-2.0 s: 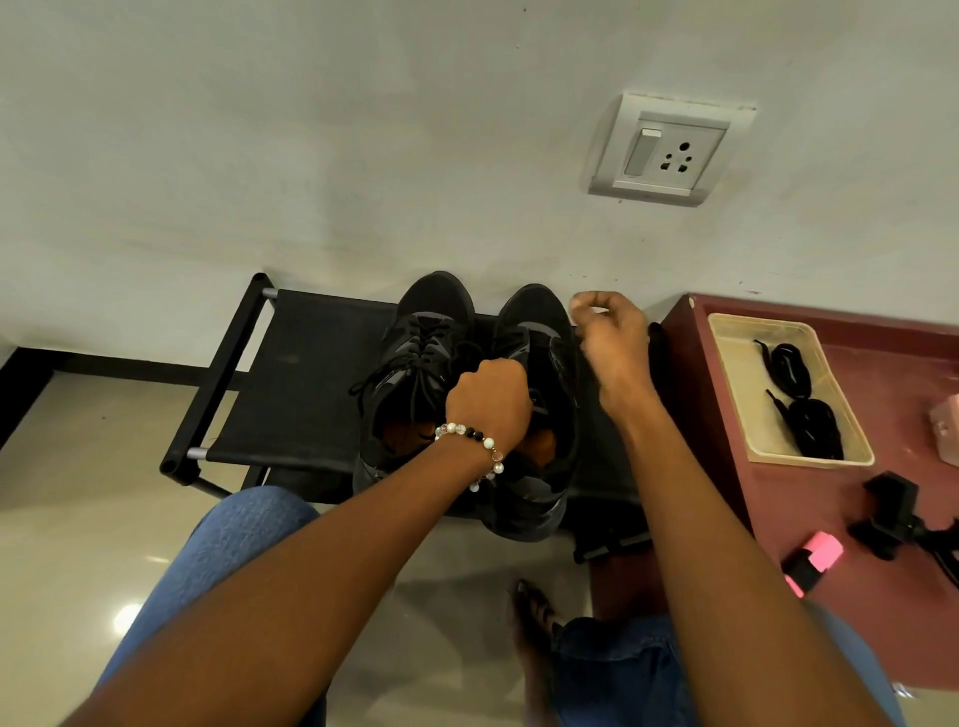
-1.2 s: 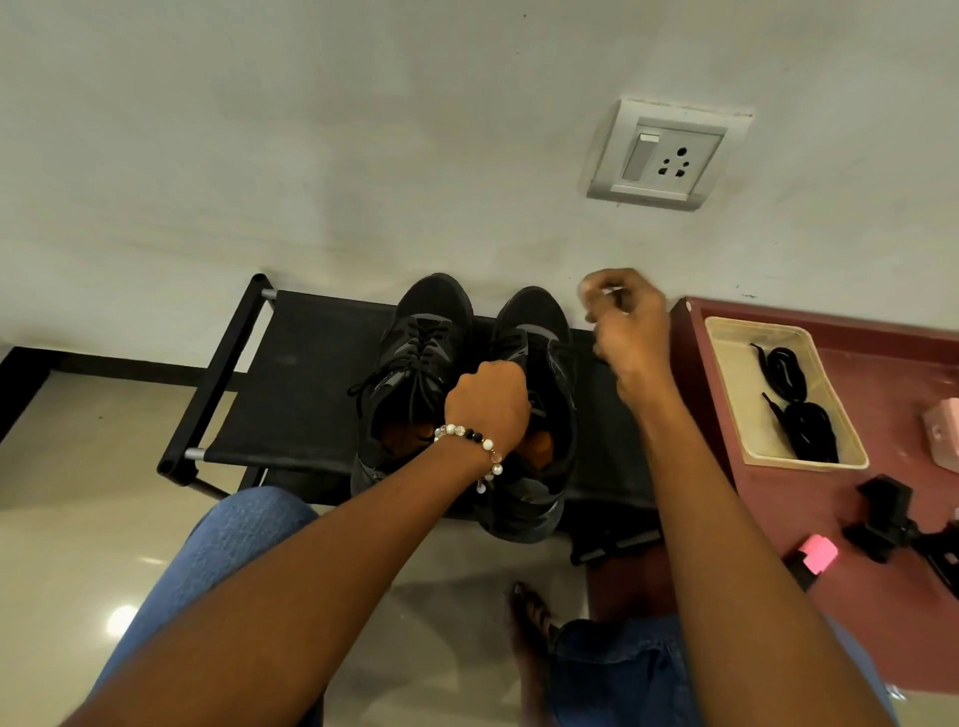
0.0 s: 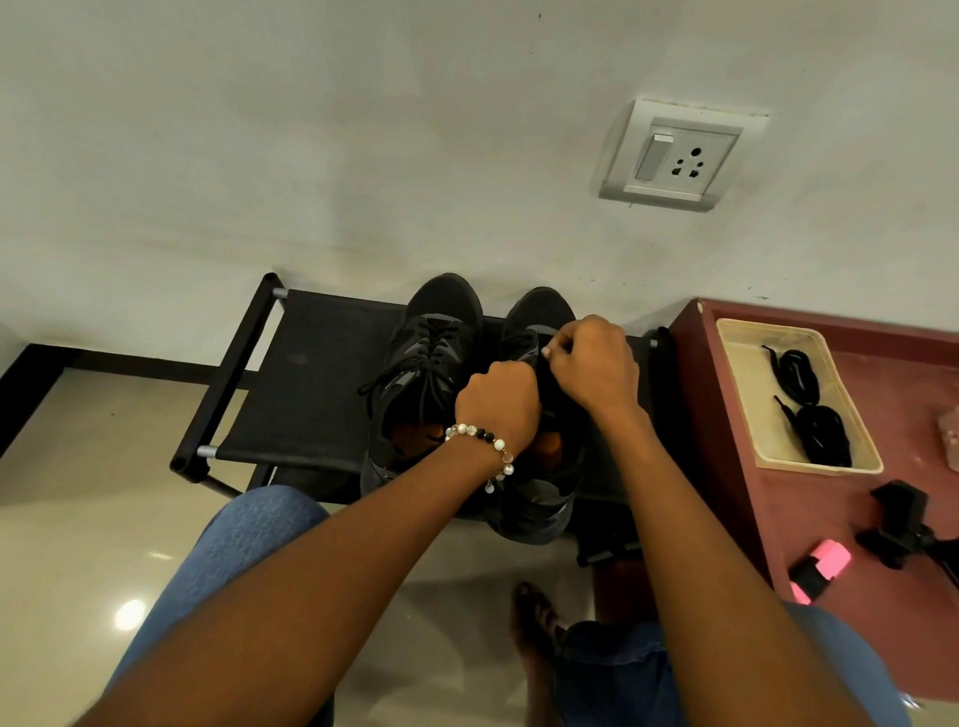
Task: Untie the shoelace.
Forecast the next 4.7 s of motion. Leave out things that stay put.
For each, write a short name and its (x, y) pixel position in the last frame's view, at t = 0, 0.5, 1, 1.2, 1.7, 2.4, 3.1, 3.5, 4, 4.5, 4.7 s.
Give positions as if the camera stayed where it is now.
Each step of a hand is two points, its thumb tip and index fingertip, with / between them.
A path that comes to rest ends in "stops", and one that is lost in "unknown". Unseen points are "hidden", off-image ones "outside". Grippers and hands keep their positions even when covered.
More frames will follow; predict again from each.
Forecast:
black shoelace: (541, 355) (569, 349) (542, 352) (567, 345) (567, 353) (540, 349) (606, 278) (534, 342) (540, 347) (609, 305) (561, 326)
right hand: (552, 342)/(554, 354) (582, 311)/(588, 298) (560, 339)/(554, 347) (581, 334)/(576, 327) (589, 342)/(588, 337) (551, 362)/(542, 356) (635, 222)/(640, 224) (536, 337)/(537, 324) (555, 341)/(550, 350) (635, 255)/(637, 253) (558, 303)/(556, 289)

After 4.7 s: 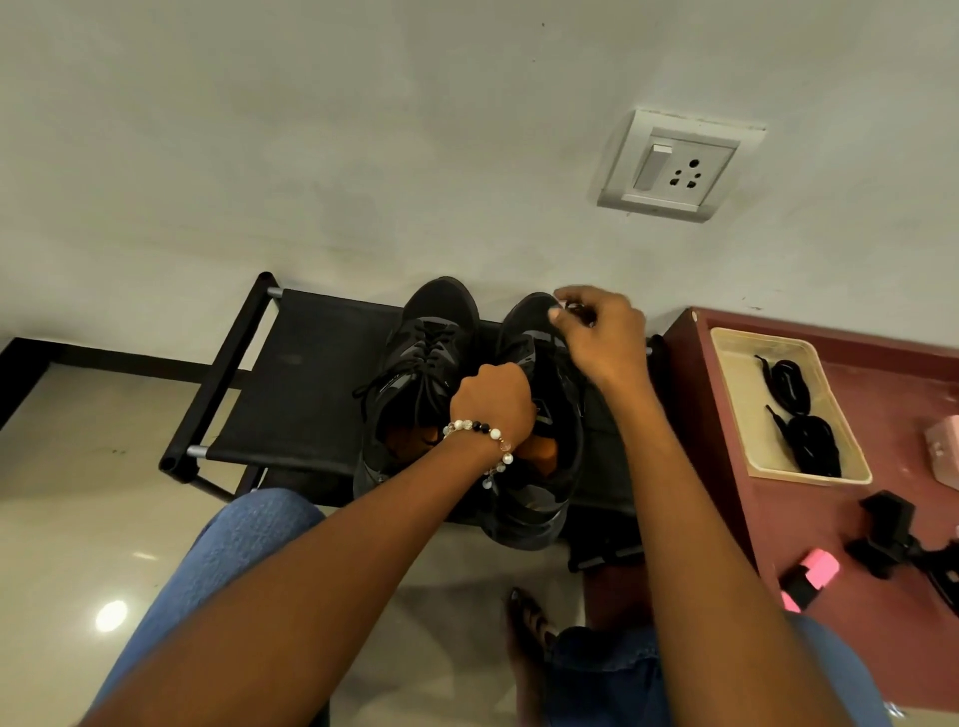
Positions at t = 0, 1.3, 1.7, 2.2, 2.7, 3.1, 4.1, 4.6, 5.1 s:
black shoelace: (557, 333) (536, 345) (537, 346) (572, 335) (545, 347) (584, 341) (561, 371) (555, 313) (561, 366)
left hand: (523, 391)/(507, 390) (519, 390)/(506, 389) (523, 389)/(507, 389) (523, 390)/(509, 391) (521, 389)/(509, 388) (527, 391)/(511, 391) (545, 354)/(543, 365) (523, 267)/(530, 279) (550, 349)/(541, 349)
right hand: (555, 309)/(554, 295) (542, 349)/(547, 346) (546, 342)/(553, 352) (579, 311)/(578, 316) (549, 341)/(556, 354) (586, 350)/(575, 344) (557, 413)/(582, 393) (560, 412)/(573, 425) (557, 410)/(571, 422)

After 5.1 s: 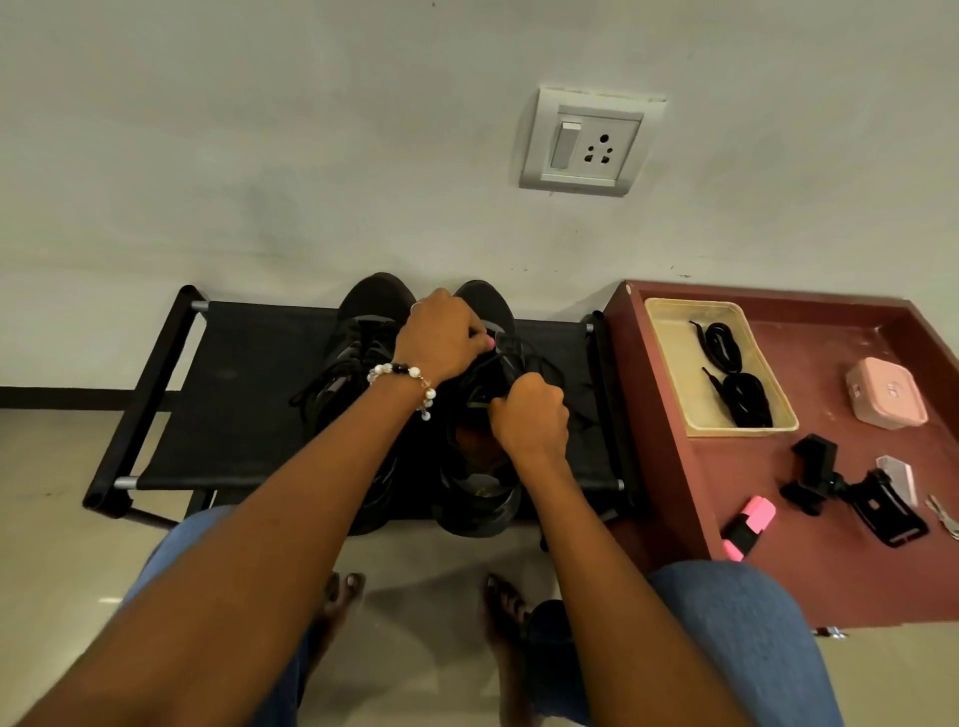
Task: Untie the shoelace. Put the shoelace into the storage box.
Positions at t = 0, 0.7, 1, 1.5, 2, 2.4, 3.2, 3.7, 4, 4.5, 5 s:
black shoelace: (502, 351) (462, 315) (500, 347) (492, 340) (465, 334) (501, 349) (474, 344) (469, 323) (477, 310) (489, 325) (497, 327)
left hand: (488, 336)/(481, 337) (421, 244)/(428, 253) (485, 336)/(481, 337) (461, 316)/(465, 331) (437, 269)/(453, 268) (490, 330)/(474, 332) (447, 339)/(461, 327) (455, 281)/(466, 275) (491, 282)/(504, 270) (449, 261)/(496, 313) (497, 328)/(521, 317)
right hand: (501, 395)/(514, 405) (503, 397)/(514, 407) (500, 396)/(513, 406) (502, 394)/(515, 403) (504, 396)/(515, 405) (500, 395)/(514, 405) (504, 397)/(514, 407) (500, 364)/(515, 365) (475, 318)/(475, 290) (521, 286)/(510, 294) (511, 283)/(493, 281)

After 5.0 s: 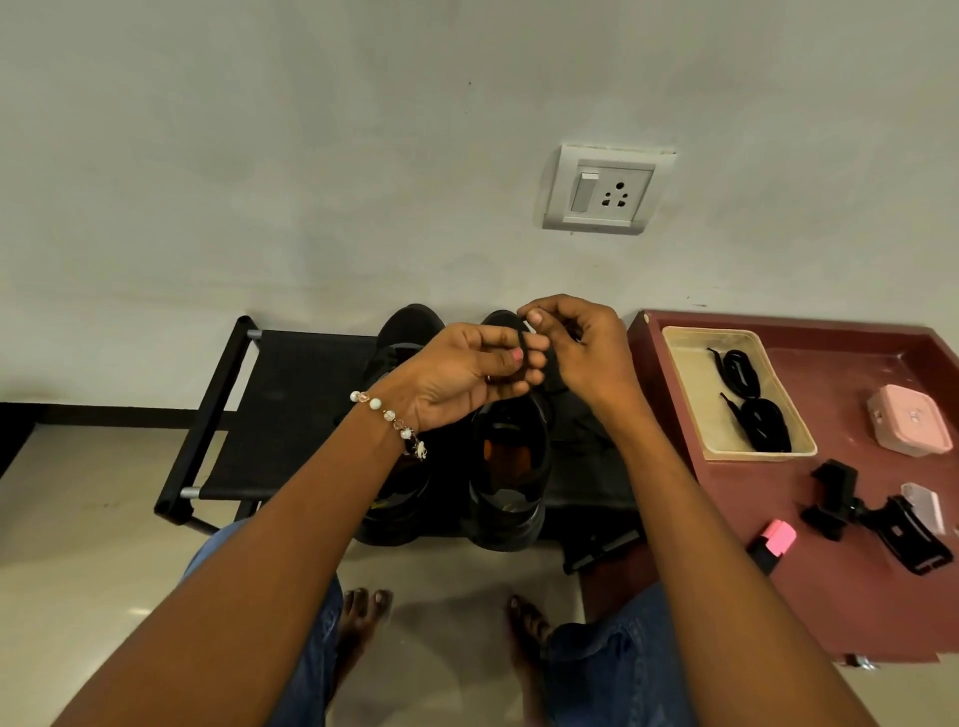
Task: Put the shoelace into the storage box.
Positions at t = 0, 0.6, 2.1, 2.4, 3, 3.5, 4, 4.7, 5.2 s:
black shoelace: (523, 354) (536, 336) (513, 318) (503, 321) (503, 309) (545, 364) (510, 329) (510, 323) (547, 354)
left hand: (523, 355)/(544, 345) (472, 348)/(503, 320) (516, 317)/(549, 292) (500, 330)/(513, 302) (505, 305)/(519, 280) (542, 369)/(578, 348) (512, 341)/(524, 312) (512, 315)/(527, 293) (541, 350)/(577, 346)
right hand: (535, 314)/(519, 313) (567, 304)/(546, 304) (535, 328)/(526, 351) (514, 347)/(509, 357) (517, 359)/(508, 378) (571, 303)/(569, 322) (522, 363)/(518, 376) (519, 379)/(520, 400) (578, 300)/(575, 325)

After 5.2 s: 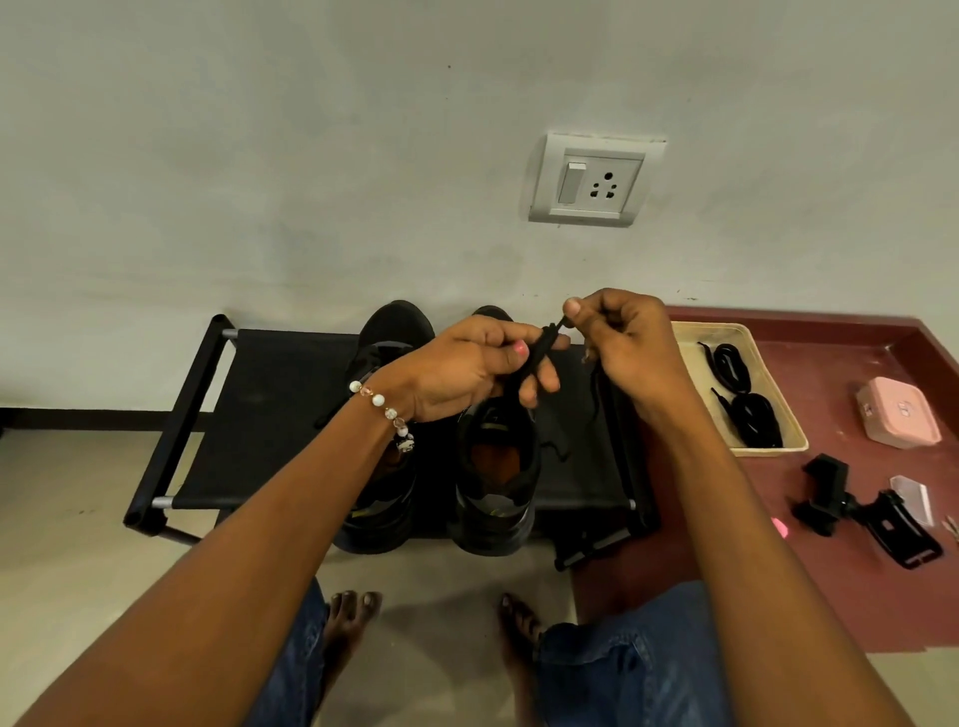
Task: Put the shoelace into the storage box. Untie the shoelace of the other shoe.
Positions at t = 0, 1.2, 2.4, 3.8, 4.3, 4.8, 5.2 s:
black shoelace: (535, 354) (485, 312) (599, 323) (679, 359) stops
left hand: (528, 350)/(566, 345) (479, 284)/(503, 281) (599, 313)/(612, 335) (594, 341)/(602, 347) (448, 328)/(460, 327) (362, 406)/(363, 382) (363, 390)/(359, 384)
right hand: (566, 298)/(563, 324) (511, 366)/(514, 384) (600, 339)/(615, 332) (706, 344)/(702, 338) (540, 329)/(540, 322) (376, 406)/(384, 386) (383, 406)/(390, 394)

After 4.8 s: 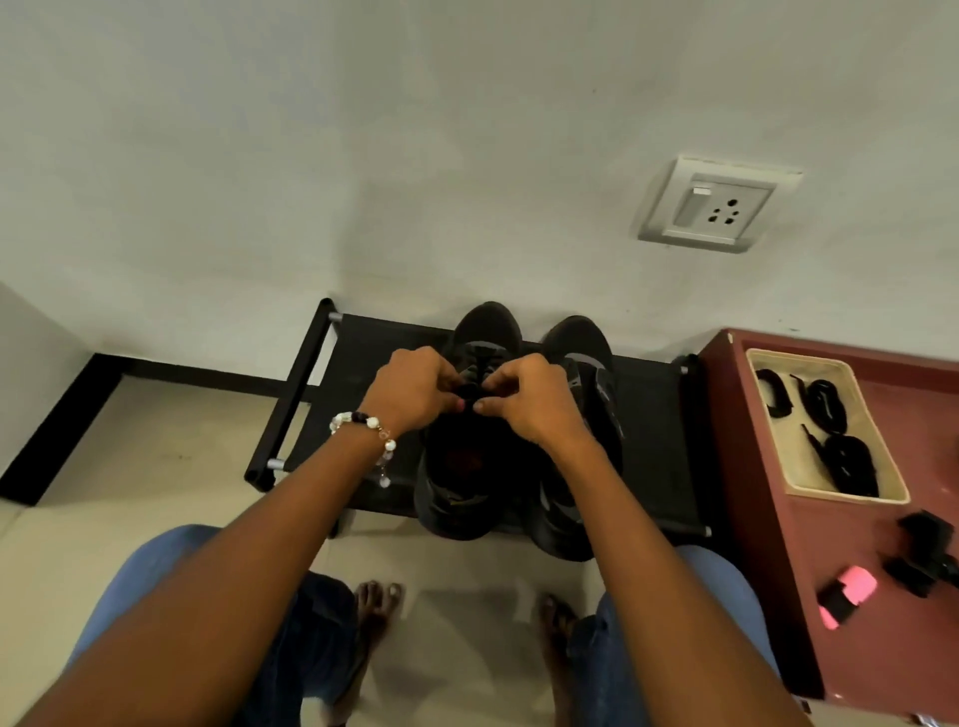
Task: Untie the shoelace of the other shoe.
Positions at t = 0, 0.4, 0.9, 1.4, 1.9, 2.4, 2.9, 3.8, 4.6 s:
black shoelace: (472, 387) (474, 387) (488, 374) (440, 355) (485, 383) (476, 384) (478, 384) (475, 363) (483, 380)
left hand: (462, 403)/(462, 379) (462, 387)/(459, 382) (434, 363)/(431, 372) (369, 289)/(359, 289) (481, 393)/(476, 377) (469, 375)/(461, 391) (475, 391)/(474, 378) (402, 272)/(418, 283) (478, 426)/(456, 378)
right hand: (476, 405)/(483, 386) (481, 405)/(488, 394) (608, 288)/(616, 289) (477, 391)/(484, 370) (489, 392)/(490, 388) (477, 399)/(480, 384) (473, 394)/(478, 387) (583, 296)/(573, 318) (475, 436)/(509, 416)

